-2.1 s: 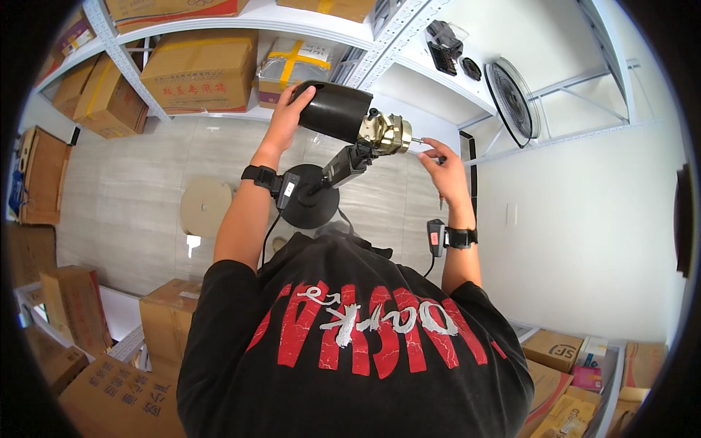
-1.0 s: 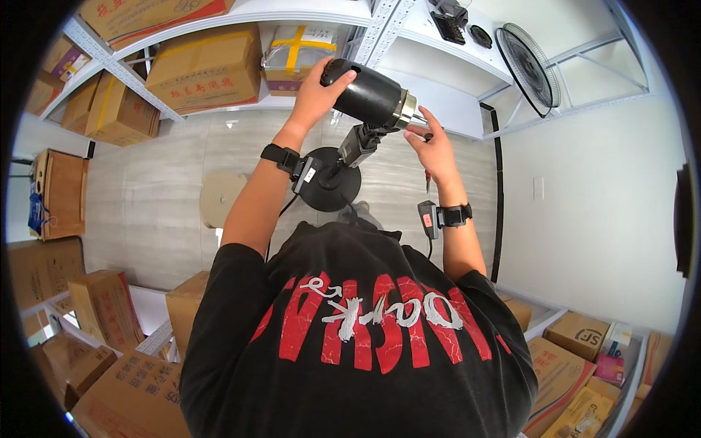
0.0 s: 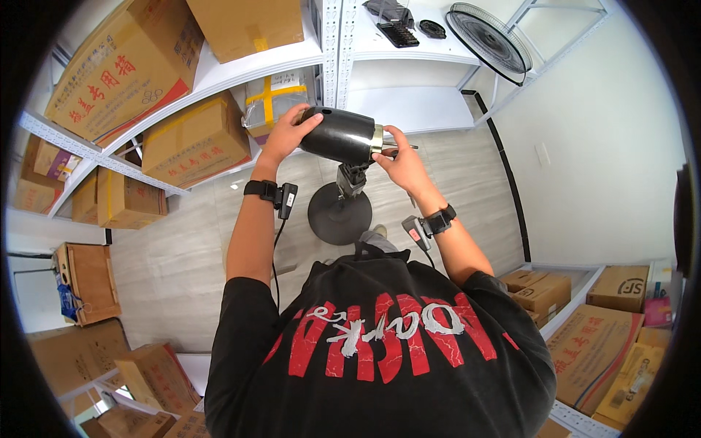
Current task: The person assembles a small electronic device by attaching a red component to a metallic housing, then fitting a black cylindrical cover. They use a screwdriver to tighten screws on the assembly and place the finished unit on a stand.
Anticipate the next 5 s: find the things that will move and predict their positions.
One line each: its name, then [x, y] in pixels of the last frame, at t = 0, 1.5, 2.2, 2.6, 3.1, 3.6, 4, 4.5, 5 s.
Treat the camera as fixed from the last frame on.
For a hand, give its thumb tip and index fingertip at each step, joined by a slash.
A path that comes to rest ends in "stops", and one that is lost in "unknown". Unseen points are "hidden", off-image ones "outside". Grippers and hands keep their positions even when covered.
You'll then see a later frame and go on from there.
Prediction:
black cylindrical motor cover: [337, 136] [307, 182] [294, 196] [296, 196] [306, 185] [303, 186] [299, 191] [314, 183] [308, 185]
metal fan motor on black stand: [375, 140] [346, 156] stops
red and black screwdriver: [403, 181] [370, 145] [369, 152] [371, 152] [381, 151] [390, 150] [397, 149] [383, 150] [368, 151]
left hand: [318, 116]/[310, 108] [277, 177]/[274, 181] [265, 205]/[263, 194] [271, 204]/[265, 191] [281, 190]/[271, 177] [276, 192]/[268, 181] [278, 200]/[270, 187] [293, 188]/[277, 174] [282, 187]/[276, 180]
right hand: [375, 157]/[386, 128] [367, 152]/[348, 131] [370, 159]/[349, 139] [370, 160]/[350, 139] [368, 162]/[347, 139] [379, 165]/[356, 135] [368, 172]/[348, 138] stops

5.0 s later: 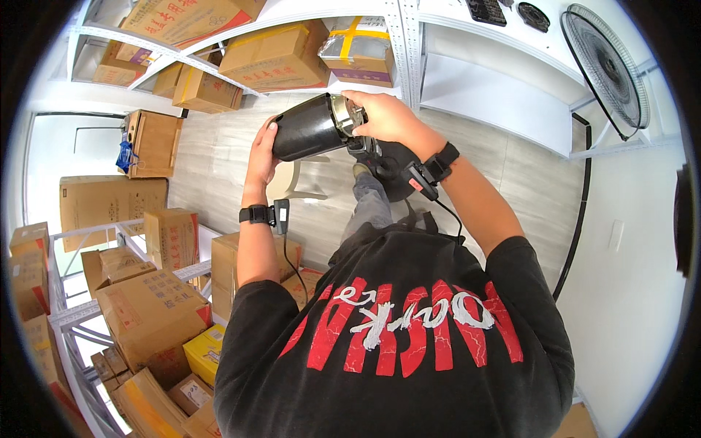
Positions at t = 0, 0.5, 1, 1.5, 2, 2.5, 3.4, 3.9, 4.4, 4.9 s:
black cylindrical motor cover: [305, 128] [306, 123] [313, 108] [305, 114] [290, 140] [284, 152] [189, 132] outside outside outside
metal fan motor on black stand: [346, 116] [349, 120] [349, 121] [345, 128] [338, 136] [334, 142] [335, 111] stops
red and black screwdriver: [365, 115] [372, 118] [380, 121] [382, 102] [361, 110] [352, 111] [395, 49] hidden hidden hidden
left hand: [272, 123]/[280, 115] [276, 113]/[279, 102] [282, 93]/[287, 87] [271, 100]/[279, 95] [254, 125]/[262, 123] [249, 138]/[257, 137] [162, 135]/[166, 138] outside [250, 155]/[256, 156] [283, 204]/[295, 207]
right hand: [354, 132]/[343, 94] [356, 138]/[346, 94] [376, 132]/[359, 98] [371, 108]/[366, 107] [351, 119]/[345, 120] [344, 120]/[341, 121] [384, 58]/[366, 46] [519, 5]/[520, 5] outside [570, 0]/[572, 8]

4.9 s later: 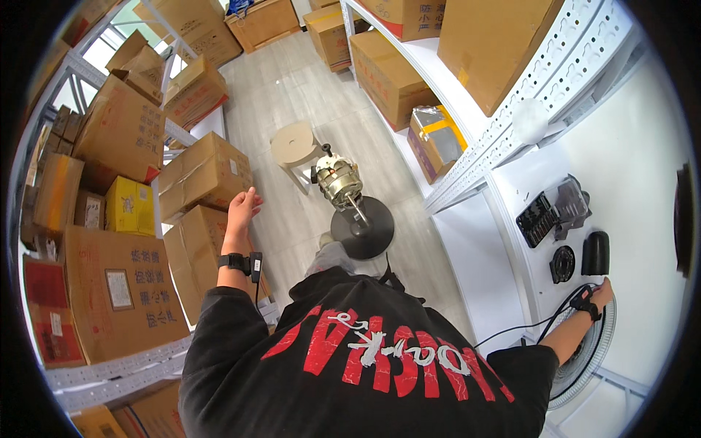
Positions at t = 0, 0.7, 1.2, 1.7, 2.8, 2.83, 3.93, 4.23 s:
metal fan motor on black stand: [338, 180] [338, 180] [338, 180] [338, 180] [331, 180] [329, 180] [331, 206] [326, 205]
red and black screwdriver: hidden [412, 340] [322, 297] hidden [317, 229] [316, 230] [304, 229] [304, 228]
left hand: [249, 190]/[254, 200] [281, 146]/[277, 160] [339, 130]/[338, 134] [328, 173]/[331, 173] [340, 210]/[342, 210] [344, 211]/[346, 212] [349, 183]/[351, 186] [338, 185]/[340, 188]
right hand: [604, 275]/[598, 281] [445, 312]/[439, 311] [343, 273]/[342, 274] [300, 235]/[309, 247] [327, 215]/[333, 234] [327, 217]/[332, 235] [325, 228]/[325, 238] [322, 228]/[317, 233]

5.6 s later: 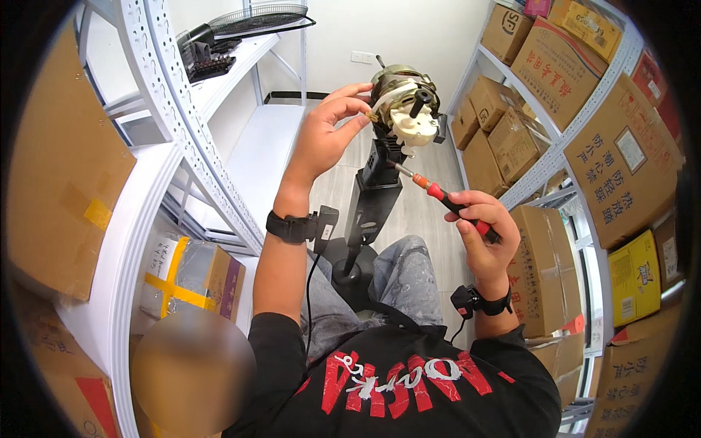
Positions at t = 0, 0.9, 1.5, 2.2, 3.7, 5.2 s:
left hand: [367, 119]/[371, 115] [387, 138]/[387, 126] stops
right hand: [455, 220]/[461, 211] [432, 217]/[440, 206] [438, 215]/[444, 205] [451, 205]/[457, 204] [452, 210]/[456, 196] [447, 213]/[459, 187]

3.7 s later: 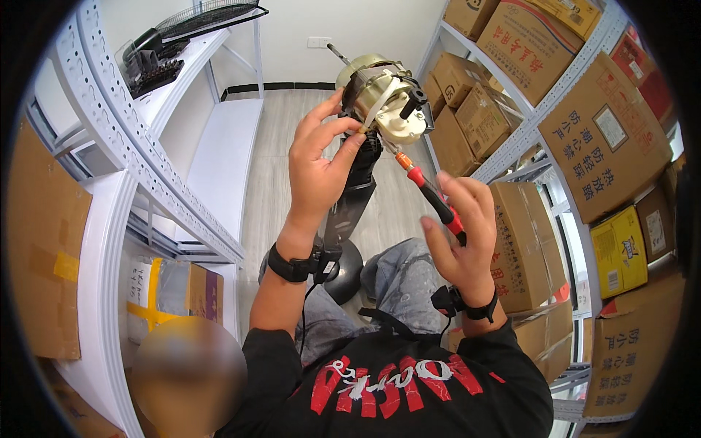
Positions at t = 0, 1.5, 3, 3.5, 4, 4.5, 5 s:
red and black screwdriver: [428, 193] [427, 194] [427, 193] [426, 193] [429, 194] [442, 202] [460, 202]
left hand: [361, 137]/[357, 125] [362, 136]/[358, 125] [362, 138]/[358, 125] [359, 136]/[356, 124] [360, 137]/[357, 125] [361, 142]/[341, 135] [364, 138]/[365, 131]
right hand: [436, 215]/[439, 201] [429, 217]/[441, 189] [430, 220]/[435, 195] [428, 219]/[432, 196] [435, 220]/[438, 198] [450, 224]/[469, 212] [467, 221]/[486, 211]

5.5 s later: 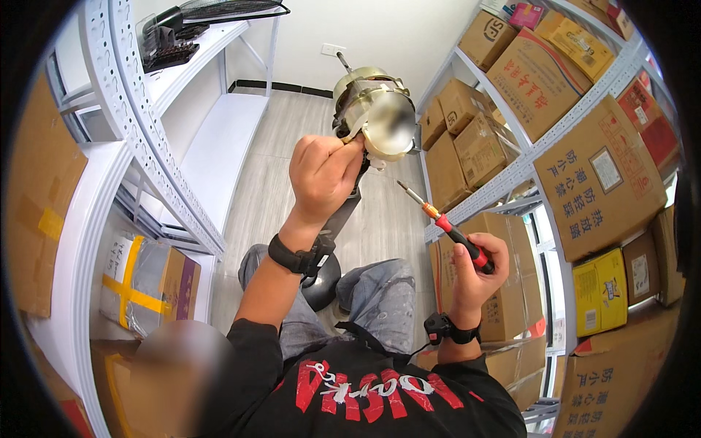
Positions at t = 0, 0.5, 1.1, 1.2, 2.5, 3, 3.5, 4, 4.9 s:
red and black screwdriver: [448, 227] [449, 229] [421, 164] [406, 155] [405, 177] [443, 213] [434, 237] [428, 254] [431, 263]
small metal screw: hidden hidden hidden hidden hidden hidden hidden [333, 172] [364, 207]
left hand: [361, 147]/[358, 148] [341, 156]/[334, 152] [345, 145]/[340, 138] [349, 147]/[344, 140] [352, 147]/[341, 146] [354, 151]/[346, 148] [353, 146]/[348, 144] [333, 180]/[327, 173] [359, 213]/[358, 204]
right hand: [453, 246]/[472, 239] [456, 243]/[474, 237] [379, 167]/[412, 144] [373, 157]/[401, 138] [382, 161]/[403, 140] [419, 197]/[426, 179] [427, 241]/[439, 217] [429, 288]/[444, 258] [442, 299]/[447, 267]

